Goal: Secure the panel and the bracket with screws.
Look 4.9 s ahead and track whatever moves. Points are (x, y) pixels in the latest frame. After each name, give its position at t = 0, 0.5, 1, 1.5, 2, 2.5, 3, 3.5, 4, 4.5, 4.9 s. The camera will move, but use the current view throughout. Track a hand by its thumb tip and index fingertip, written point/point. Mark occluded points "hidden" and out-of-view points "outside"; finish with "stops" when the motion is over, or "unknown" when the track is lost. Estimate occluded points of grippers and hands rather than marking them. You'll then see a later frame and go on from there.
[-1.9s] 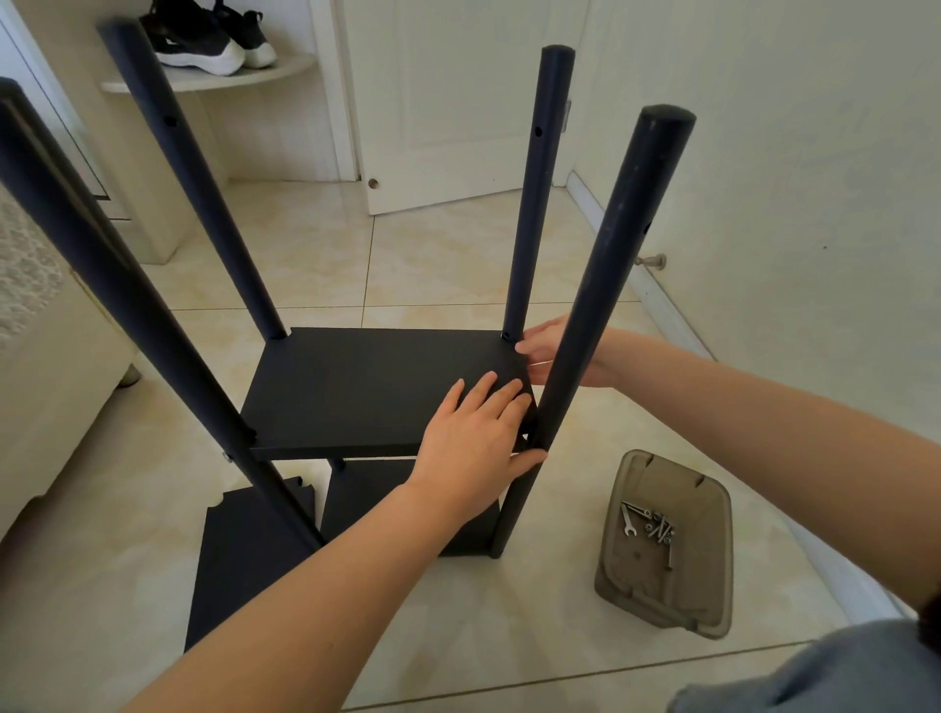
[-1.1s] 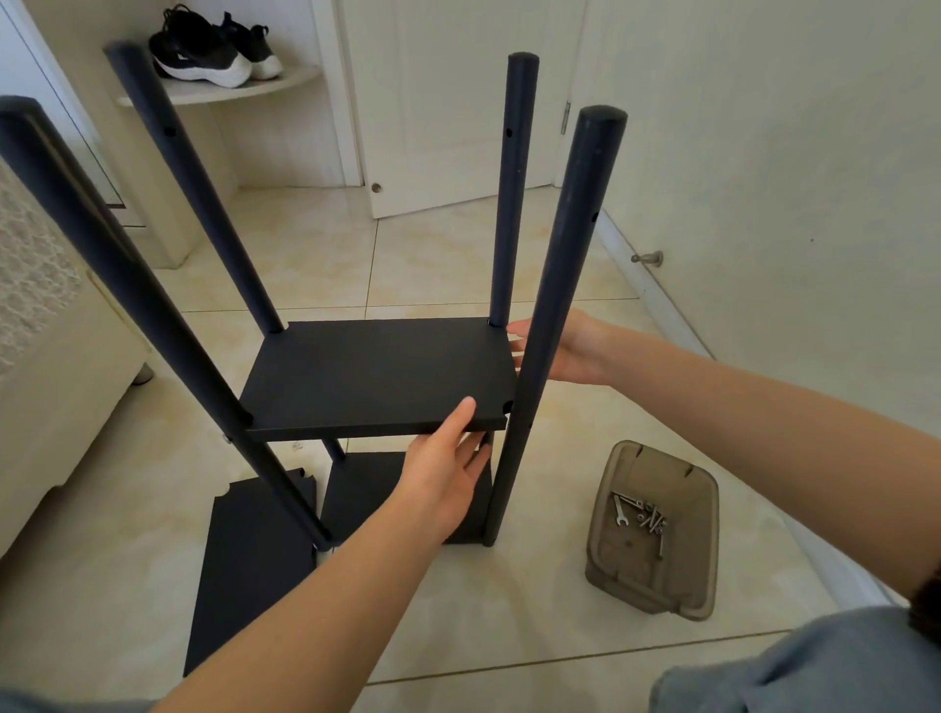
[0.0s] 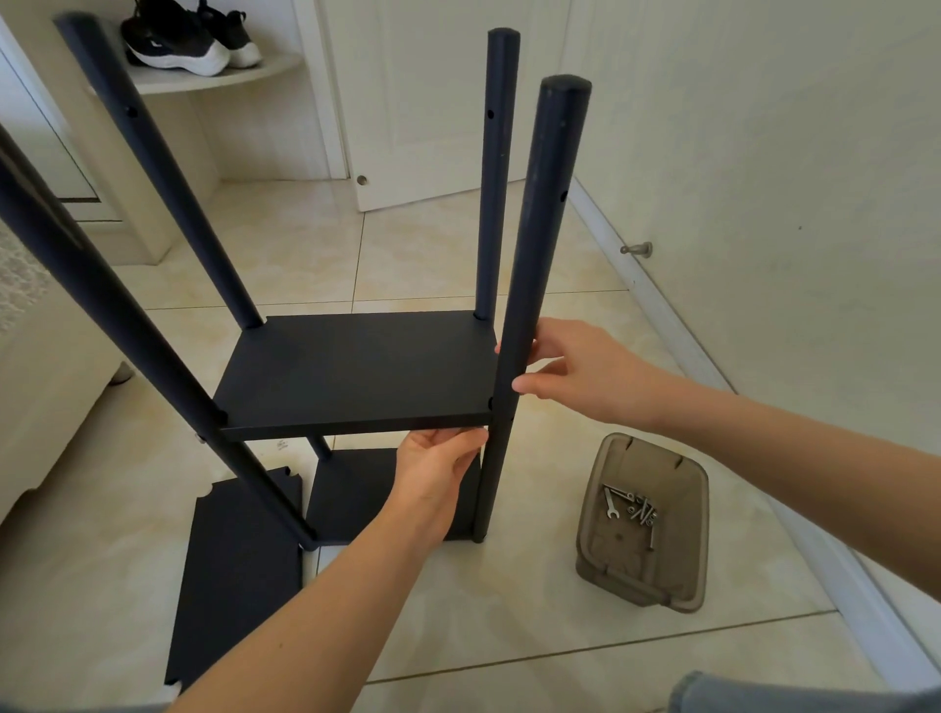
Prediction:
black shelf rack: (360, 372) (361, 370) (360, 369) (383, 370) (394, 370) (395, 371) (386, 369) (386, 368) (385, 368) (371, 369) (356, 370)
translucent plastic hardware box: (644, 520) (644, 520) (644, 520) (644, 520) (645, 526) (626, 536) (568, 547) (572, 540) (578, 542) (581, 535) (581, 535)
left hand: (482, 436)/(470, 412) (508, 426)/(481, 409) (505, 419)/(480, 410) (519, 423)/(496, 408) (523, 421)/(504, 406) (523, 423)/(505, 409) (518, 423)/(496, 410) (520, 423)/(498, 406) (519, 422)/(498, 407) (513, 425)/(487, 411) (511, 425)/(488, 416)
right hand: (505, 372)/(493, 337) (499, 363)/(496, 327) (547, 389)/(536, 366) (616, 501)/(616, 498) (641, 513)/(631, 502) (598, 520)/(586, 509) (534, 543)/(516, 524) (561, 511)/(547, 499) (570, 517)/(565, 505) (564, 496)/(561, 495) (548, 439)/(552, 444)

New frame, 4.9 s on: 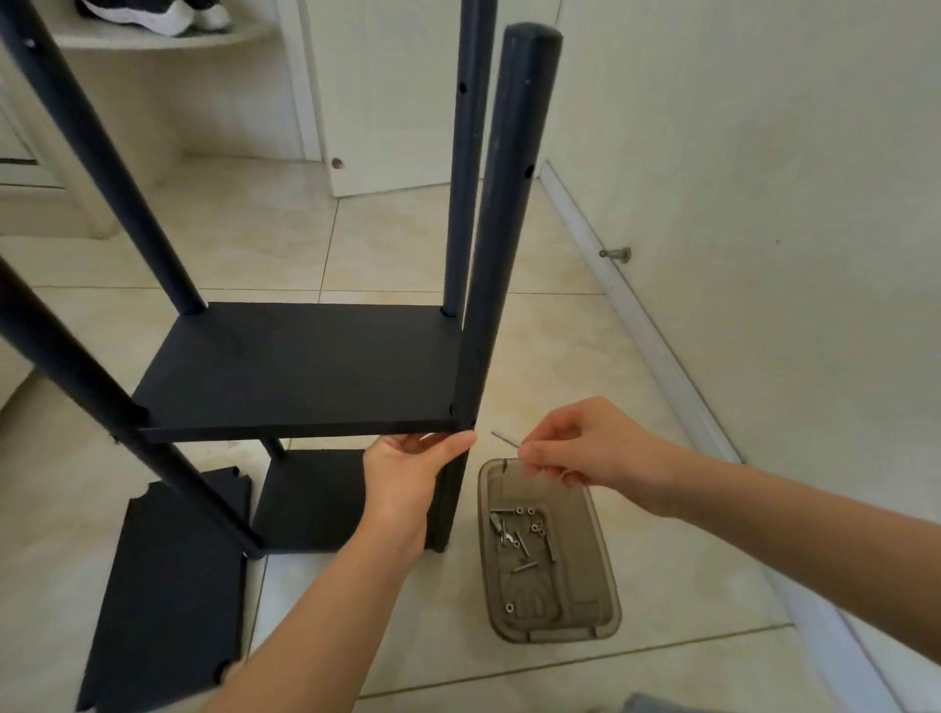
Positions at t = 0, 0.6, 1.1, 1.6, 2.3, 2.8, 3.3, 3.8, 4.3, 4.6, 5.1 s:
silver screw: (507, 440) (488, 440) (484, 437) (481, 433) stops
right hand: (514, 452)/(519, 458) (484, 453)/(495, 469) (482, 449)/(489, 462) (478, 441)/(484, 455) (481, 438)/(485, 447) (475, 434)/(481, 444) (476, 431)/(482, 439) (467, 427)/(475, 435) (464, 426)/(471, 430) (471, 442)/(473, 431) (474, 434)/(474, 430)

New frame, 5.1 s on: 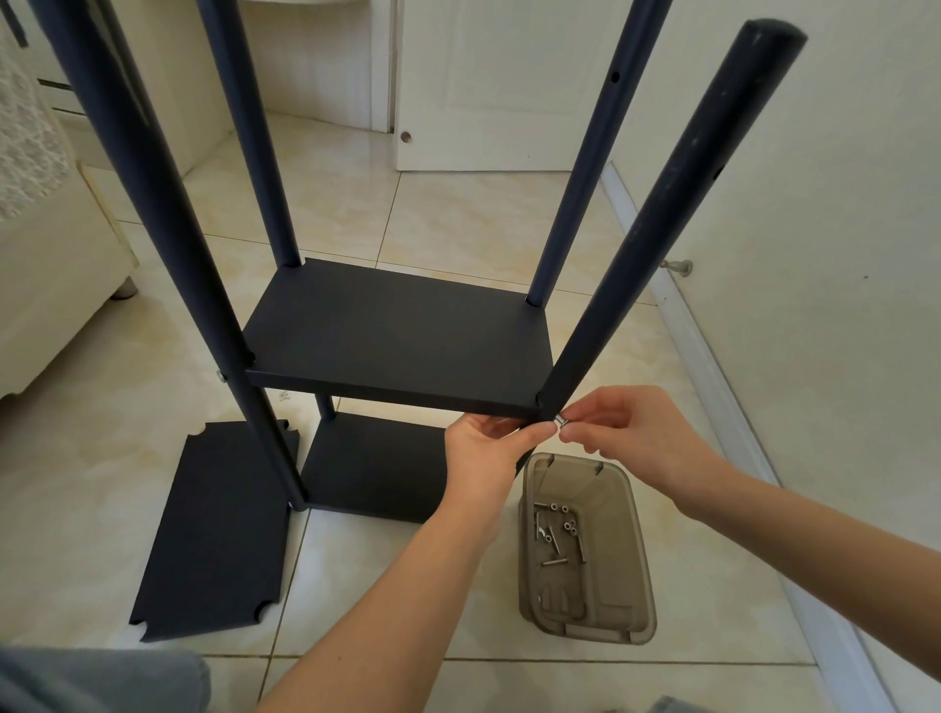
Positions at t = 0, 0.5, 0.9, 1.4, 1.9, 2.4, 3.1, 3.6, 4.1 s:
left hand: (554, 424)/(539, 408) (554, 419)/(536, 409) (550, 418)/(537, 408) (529, 401)/(532, 407) (530, 396)/(530, 403) (534, 400)/(535, 405) (528, 402)/(521, 401) (544, 428)/(521, 412) (554, 412)/(529, 386)
right hand: (556, 425)/(557, 421) (551, 418)/(562, 368) (553, 420)/(559, 370) (557, 429)/(561, 386) (557, 426)/(555, 387) (549, 422)/(555, 385) (541, 412)/(540, 372) (544, 415)/(534, 372) (551, 408)/(537, 376)

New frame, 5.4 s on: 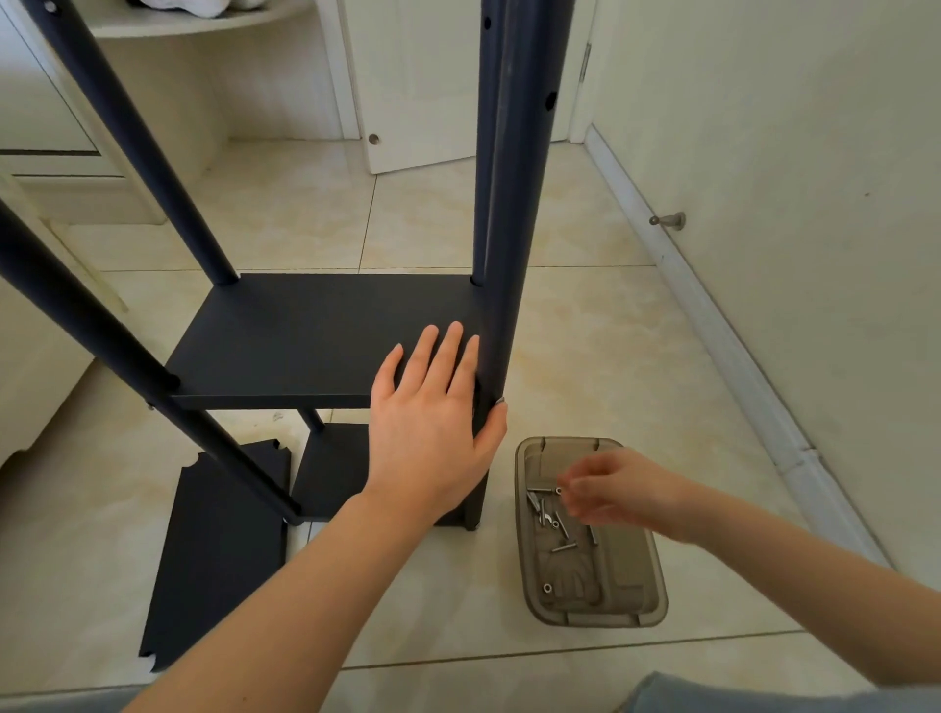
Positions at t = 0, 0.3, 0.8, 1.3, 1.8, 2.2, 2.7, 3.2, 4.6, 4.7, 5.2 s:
black shelf rack: (335, 338) (338, 340) (346, 341) (348, 341) (342, 343) (336, 334) (265, 290) (169, 299) (98, 444) (92, 459) (80, 490)
silver screw: (501, 400) (502, 402) (503, 401) (504, 401) hidden hidden hidden hidden (107, 445) (99, 463) (83, 507)
left hand: (499, 394)/(470, 343) (503, 394)/(473, 346) (505, 390)/(475, 349) (506, 394)/(479, 352) (513, 398)/(485, 354) (507, 393)/(488, 331) (430, 305)/(405, 286) (262, 243)/(253, 199) (108, 456)/(94, 389) (102, 474)/(89, 407) (82, 522)/(81, 453)
right hand: (572, 490)/(564, 488) (559, 545)/(552, 536) (552, 589)/(547, 575) (549, 551)/(536, 548) (547, 501)/(550, 494) (503, 401)/(499, 406) (455, 338)/(448, 346) (347, 284)/(350, 288) (221, 400)/(222, 397) (214, 411)/(215, 408) (198, 444)/(200, 437)

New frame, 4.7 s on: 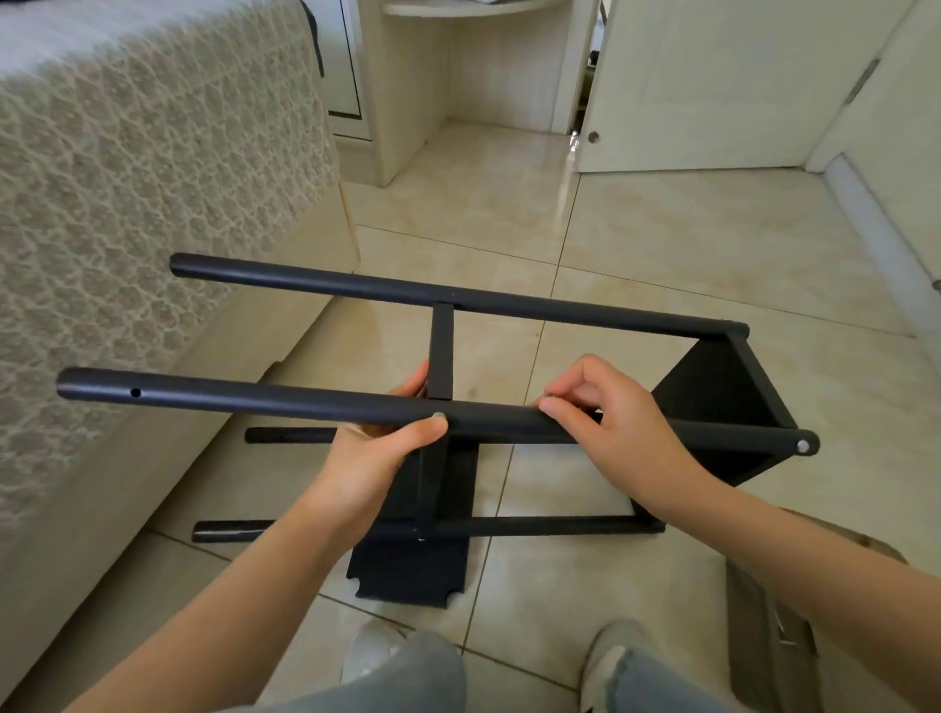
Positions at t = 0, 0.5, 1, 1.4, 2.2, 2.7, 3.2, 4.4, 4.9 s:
black shelf rack: (435, 412) (415, 436) (417, 435) (418, 435) (414, 427) (408, 417) (402, 419) stops
silver screw: (440, 418) (417, 453) (418, 455) (417, 456) (409, 454) (405, 457) (398, 464) stops
left hand: (450, 431)/(433, 361) (427, 470)/(411, 400) (419, 458)/(411, 463) (415, 447)/(385, 432) (410, 453)/(439, 383) (407, 456)/(426, 370) (399, 460)/(416, 377) (395, 464)/(417, 379) (396, 471)/(417, 386)
right hand: (540, 397)/(547, 395) (516, 424)/(525, 419) (512, 430)/(522, 425) (511, 429)/(527, 430) (492, 405)/(493, 404) (421, 427)/(411, 429) (409, 436)/(400, 446) (406, 445)/(397, 454) (407, 447)/(405, 448)

